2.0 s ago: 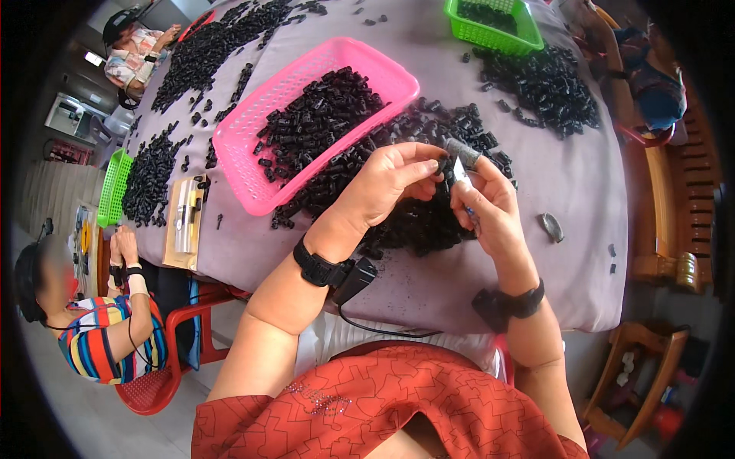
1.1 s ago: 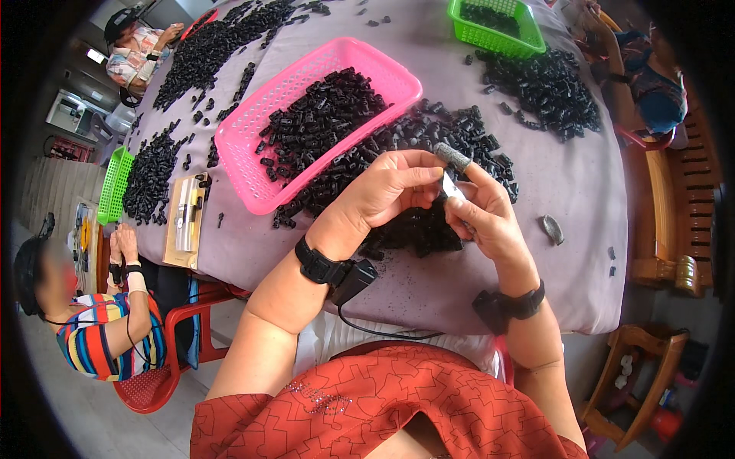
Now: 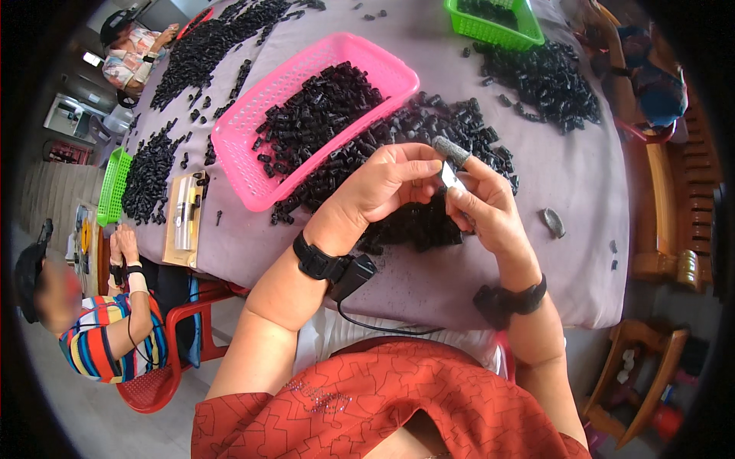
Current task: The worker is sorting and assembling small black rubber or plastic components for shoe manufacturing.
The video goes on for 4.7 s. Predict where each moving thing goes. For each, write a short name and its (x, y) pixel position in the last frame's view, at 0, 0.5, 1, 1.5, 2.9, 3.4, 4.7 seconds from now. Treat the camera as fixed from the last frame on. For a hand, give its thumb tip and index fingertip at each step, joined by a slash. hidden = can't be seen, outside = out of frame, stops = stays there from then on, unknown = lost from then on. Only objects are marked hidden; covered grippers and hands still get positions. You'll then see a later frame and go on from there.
small trimming knife: (455, 186) (453, 186) (451, 190) (458, 183) (454, 188) (458, 180) (475, 277)
small black rubber part: (442, 173) (435, 171) (432, 173) (439, 168) (437, 170) (440, 165) (439, 256)
left hand: (433, 161)/(444, 161) (430, 157)/(440, 156) (427, 156)/(437, 155) (428, 157)/(442, 158) (431, 156)/(444, 156) (429, 155)/(442, 158) (422, 256)/(433, 237)
right hand: (451, 185)/(441, 154) (448, 189)/(440, 147) (445, 196)/(438, 148) (461, 185)/(445, 146) (451, 190)/(439, 152) (454, 184)/(440, 151) (464, 283)/(455, 254)

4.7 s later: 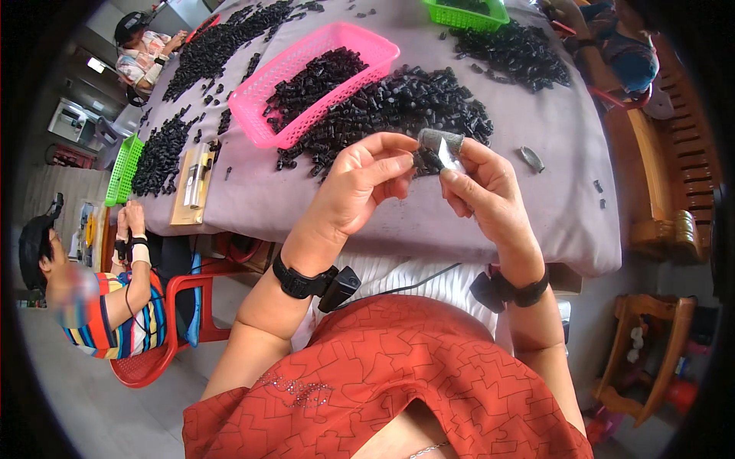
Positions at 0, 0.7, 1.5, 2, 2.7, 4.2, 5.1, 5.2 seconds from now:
small trimming knife: (454, 169) (438, 191) (440, 186) (449, 178) (442, 187) stops
small black rubber part: (421, 158) (406, 172) (421, 171) stops
left hand: (406, 155)/(415, 146) (403, 153)/(413, 144) (417, 155)/(425, 146) (420, 163)/(428, 151) (416, 158)/(423, 145) (410, 161)/(424, 154) (415, 162)/(430, 155) (416, 162)/(430, 156)
right hand: (444, 171)/(434, 153) (435, 194)/(418, 160) (436, 188)/(423, 159) (443, 178)/(425, 160) (439, 189)/(423, 155) (440, 187)/(420, 166) stops

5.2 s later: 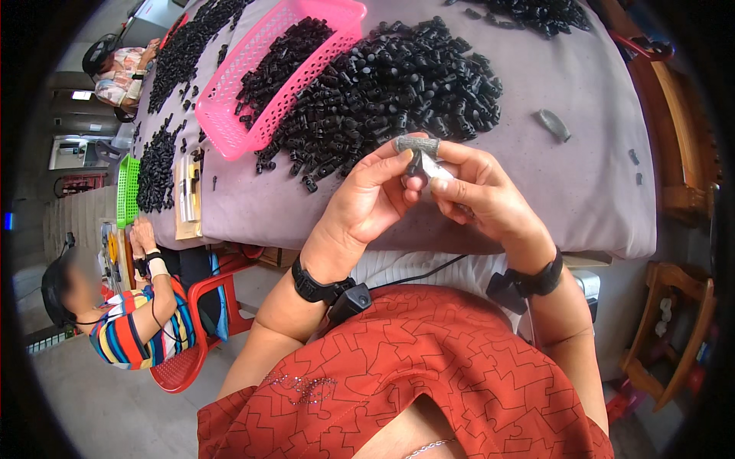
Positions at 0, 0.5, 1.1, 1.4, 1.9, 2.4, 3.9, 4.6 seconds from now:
small trimming knife: (440, 174) (435, 178) (471, 143) (493, 73) (524, 21) (428, 56) (422, 81) (421, 78)
small black rubber part: hidden hidden hidden hidden (406, 53) (384, 50) (405, 72) (403, 72)
left hand: (402, 149)/(421, 136) (400, 146)/(421, 133) (283, 50)/(314, 42) (390, 62)/(389, 56) (413, 59)/(415, 53) (372, 44)/(389, 39) (391, 54)/(411, 47) (394, 57)/(412, 48)
right hand: (434, 179)/(409, 146) (431, 178)/(408, 144) (457, 141)/(443, 113) (476, 67)/(459, 42) outside (422, 55)/(414, 47) (412, 78)/(400, 60) (411, 76)/(400, 57)

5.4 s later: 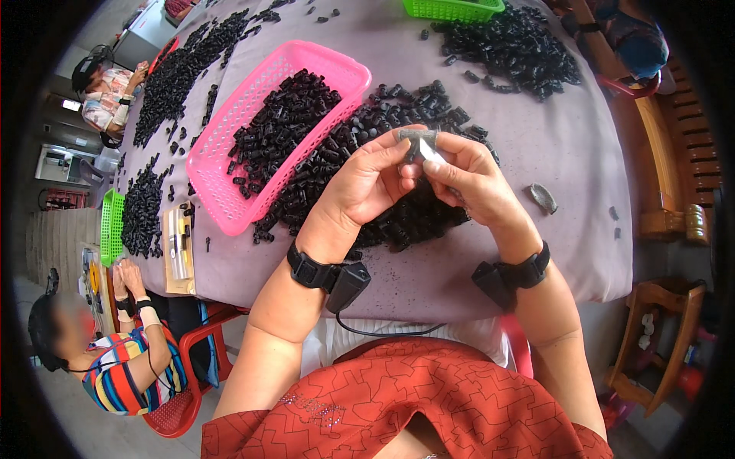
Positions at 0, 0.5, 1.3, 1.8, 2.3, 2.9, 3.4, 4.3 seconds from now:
small trimming knife: (436, 161) (436, 158) (453, 145) (449, 147) (446, 142) (439, 143) (417, 169) (426, 170)
small black rubber part: hidden hidden hidden hidden (376, 133) (398, 137) (399, 134) (404, 150)
left hand: (399, 137)/(422, 126) (403, 139)/(423, 128) (360, 145)/(363, 129) (368, 150)/(366, 139) (381, 133)/(382, 130) (399, 144)/(406, 127) (391, 130)/(400, 116) (396, 135)/(410, 118)
right hand: (426, 165)/(410, 136) (427, 159)/(412, 145) (438, 143)/(434, 131) (436, 147)/(439, 150) (436, 146)/(433, 143) (433, 149)/(431, 141) (415, 177)/(411, 165) (421, 175)/(405, 141)

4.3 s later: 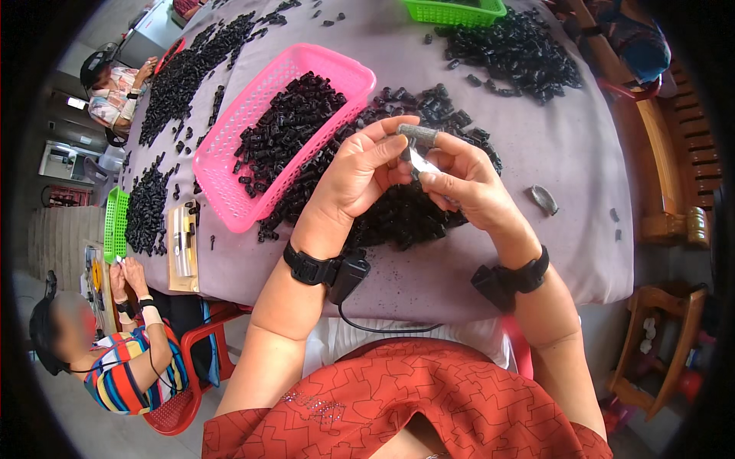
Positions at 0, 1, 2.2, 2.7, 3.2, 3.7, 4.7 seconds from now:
small trimming knife: (428, 170) (436, 162) (452, 153) (448, 153) (443, 151) (442, 151) (432, 158)
left hand: (400, 136)/(414, 120) (405, 144)/(425, 126) (358, 106)/(351, 90) (394, 157)/(396, 143) (391, 135)/(400, 123) (392, 134)/(404, 127) (395, 134)/(406, 119)
right hand: (424, 175)/(408, 142) (430, 163)/(412, 147) (445, 139)/(434, 135) (443, 144)/(438, 147) (436, 148)/(426, 141) (434, 152)/(424, 144) (432, 155)/(425, 150)

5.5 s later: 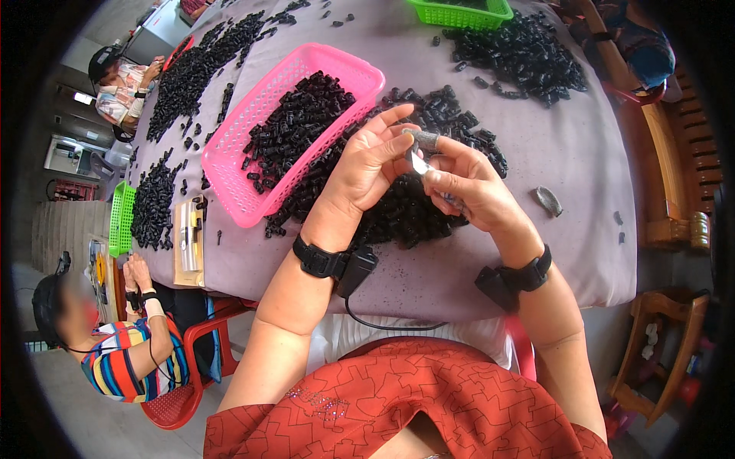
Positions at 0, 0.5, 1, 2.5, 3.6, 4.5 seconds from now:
small trimming knife: (427, 172) (431, 165) (434, 164) (429, 166) (433, 163) (445, 157)
left hand: (408, 133)/(411, 110) (407, 135)/(420, 124) (410, 140)/(428, 124) (408, 138)/(418, 120) (408, 138)/(417, 121) (375, 121)/(376, 103)
right hand: (429, 170)/(411, 142) (430, 164)/(418, 147) (432, 162)/(420, 148) (428, 164)/(412, 143) (431, 161)/(419, 144) (442, 149)/(429, 142)

